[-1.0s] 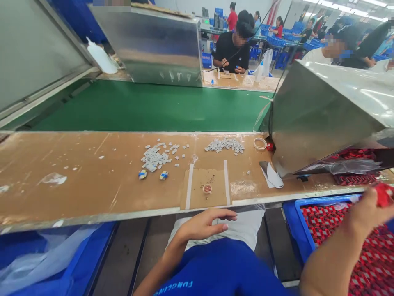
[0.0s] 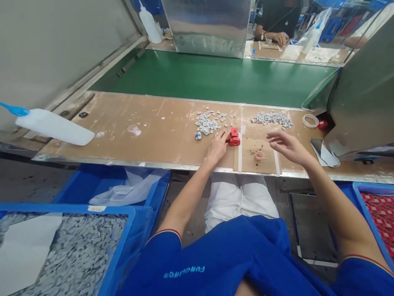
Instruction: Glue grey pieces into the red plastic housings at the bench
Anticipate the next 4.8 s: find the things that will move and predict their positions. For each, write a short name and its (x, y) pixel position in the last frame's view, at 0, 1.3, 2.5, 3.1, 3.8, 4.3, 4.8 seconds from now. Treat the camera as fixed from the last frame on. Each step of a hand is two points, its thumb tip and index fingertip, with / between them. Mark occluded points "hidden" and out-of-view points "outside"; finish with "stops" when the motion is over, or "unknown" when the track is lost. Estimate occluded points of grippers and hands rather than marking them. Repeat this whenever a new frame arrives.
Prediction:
red plastic housing: (234, 142) (244, 156) (245, 161) (244, 161) (244, 161) (243, 161) (254, 164)
thin glue applicator stick: (262, 158) (262, 152) (253, 155) (262, 154) stops
small grey plastic piece: hidden hidden hidden hidden hidden (264, 121) (259, 159)
left hand: (224, 143)/(230, 134) (242, 153)/(246, 153) (248, 164)/(247, 157) (249, 164)/(247, 158) (248, 164)/(246, 159) (247, 164)/(246, 155) (257, 169)/(255, 159)
right hand: (268, 144)/(264, 137) (265, 152)/(262, 153) (256, 154)/(257, 156) (266, 154)/(267, 154) (265, 123)/(261, 123) (266, 121)/(263, 123) (260, 160)/(259, 162)

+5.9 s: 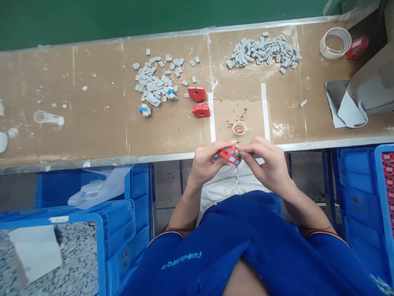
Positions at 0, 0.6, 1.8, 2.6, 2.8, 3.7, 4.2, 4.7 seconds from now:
red plastic housing: (231, 155) (230, 159) (226, 152) (230, 156) (228, 153) (222, 150) (226, 156) (221, 154)
small grey plastic piece: (238, 152) (236, 155) (233, 148) (233, 155) (231, 152) (224, 150) (228, 156) (223, 153)
left hand: (236, 161)/(235, 143) (234, 161)/(237, 148) (232, 160)/(227, 139) (232, 165)/(237, 147) (231, 164)/(234, 143) (223, 161)/(226, 142) (224, 165)/(229, 147) (219, 164)/(223, 146)
right hand: (241, 153)/(234, 155) (242, 159)/(238, 165) (239, 153)/(232, 149) (238, 158)/(235, 159) (237, 159)/(232, 158) (232, 160)/(229, 160) (234, 160)/(236, 171) (227, 160)/(230, 167)

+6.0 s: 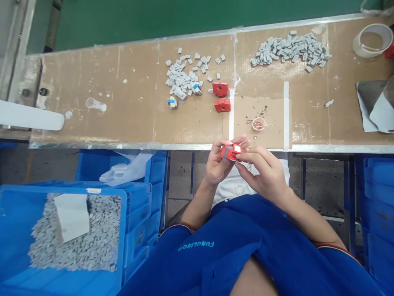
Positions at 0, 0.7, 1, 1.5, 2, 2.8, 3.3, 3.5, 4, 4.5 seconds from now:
red plastic housing: (231, 152) (251, 155) outside hidden hidden hidden hidden hidden hidden hidden
red plastic housing: (222, 105) (222, 105) (222, 105) (221, 108) (225, 118) (236, 136) (241, 137) stops
thin glue applicator stick: (265, 125) (265, 125) (265, 125) (265, 125) (265, 125) (265, 120) (258, 128) (249, 129) (246, 130) (260, 123)
small grey plastic piece: (227, 152) (251, 155) hidden hidden hidden hidden hidden hidden hidden hidden
left hand: (230, 160)/(231, 146) (251, 165)/(256, 147) (249, 106)/(258, 74) (226, 110)/(225, 101) (222, 117)/(225, 104) (242, 143)/(240, 129) (244, 141)/(244, 131) stops
right hand: (239, 163)/(236, 161) (260, 162)/(260, 171) outside unknown

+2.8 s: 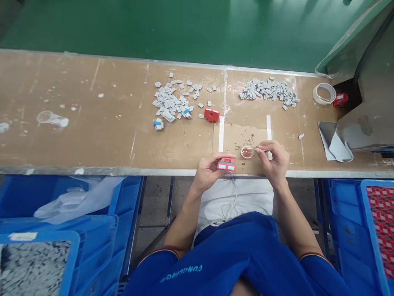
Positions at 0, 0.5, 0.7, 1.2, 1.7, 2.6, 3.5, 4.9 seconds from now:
red plastic housing: (227, 164) (231, 164) (231, 164) (231, 164) (230, 163) (228, 164) (227, 166) (229, 173)
thin glue applicator stick: (253, 150) (248, 158) (240, 159) (237, 160) (250, 153) (253, 154) stops
small grey plastic piece: hidden hidden hidden hidden hidden hidden (271, 126) (235, 171)
left hand: (233, 171)/(231, 157) (234, 168)/(234, 158) (236, 168)/(234, 158) (235, 168)/(234, 158) (235, 169)/(232, 158) (234, 169)/(233, 157) (232, 173)/(230, 158) (232, 179)/(235, 164)
right hand: (256, 149)/(258, 152) (254, 158)/(257, 159) (244, 160)/(246, 162) (241, 160)/(242, 163) (249, 152)/(249, 150) (250, 96)/(247, 100) (268, 128)/(268, 128) (237, 171)/(235, 172)

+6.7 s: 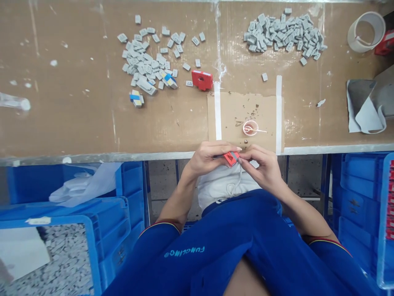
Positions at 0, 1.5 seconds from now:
red plastic housing: (231, 158) (234, 149)
left hand: (236, 166)/(243, 152) (236, 165)/(238, 142)

